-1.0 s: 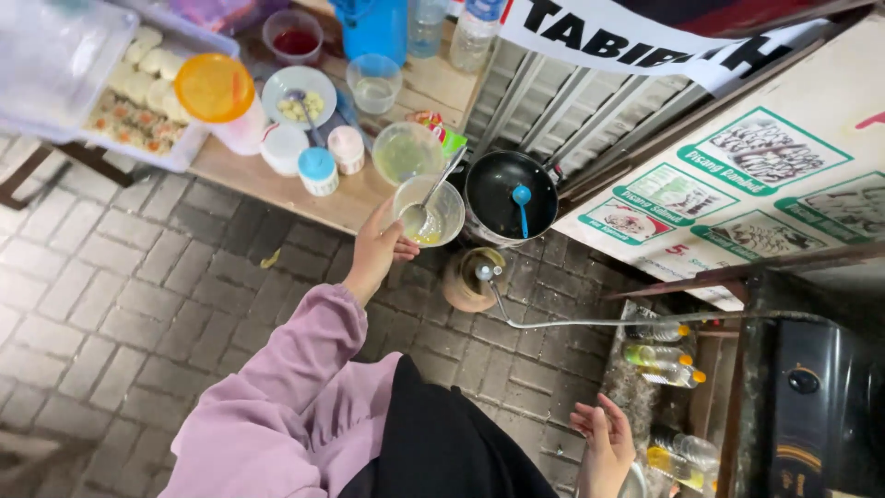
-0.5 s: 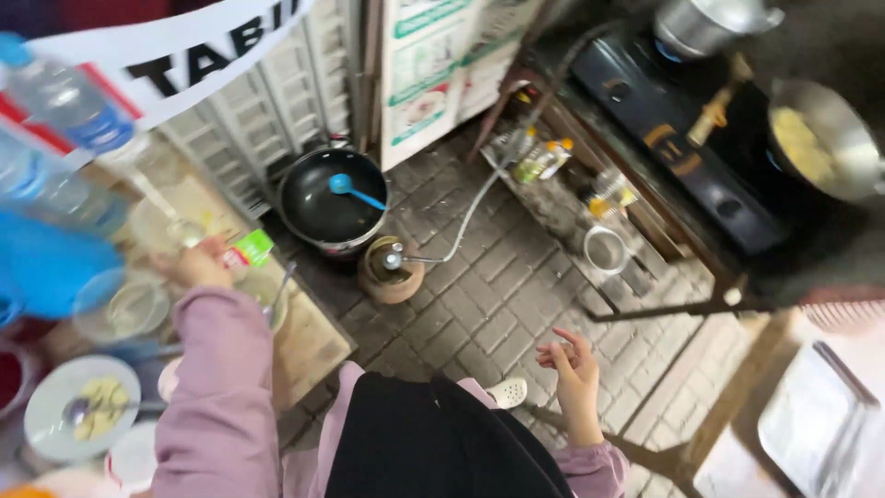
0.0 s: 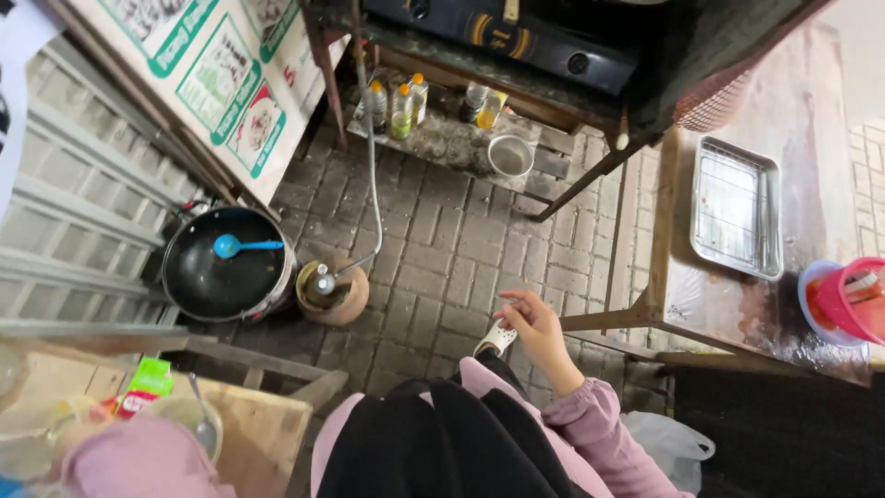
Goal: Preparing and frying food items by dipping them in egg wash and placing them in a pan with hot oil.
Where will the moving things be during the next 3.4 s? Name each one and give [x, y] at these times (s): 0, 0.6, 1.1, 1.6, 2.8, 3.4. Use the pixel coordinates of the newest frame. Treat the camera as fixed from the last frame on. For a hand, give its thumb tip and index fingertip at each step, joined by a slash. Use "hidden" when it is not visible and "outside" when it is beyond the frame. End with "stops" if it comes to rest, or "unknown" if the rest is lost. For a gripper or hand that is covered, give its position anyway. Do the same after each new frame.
round clear plastic lid: [72, 426] hidden hidden hidden [182, 421] [182, 421]
left hand: [109, 353]/[99, 358] [201, 190]/[186, 188] unknown
right hand: [506, 306]/[501, 292] [542, 182]/[539, 185] [584, 125]/[572, 143] [658, 177]/[646, 179] outside outside

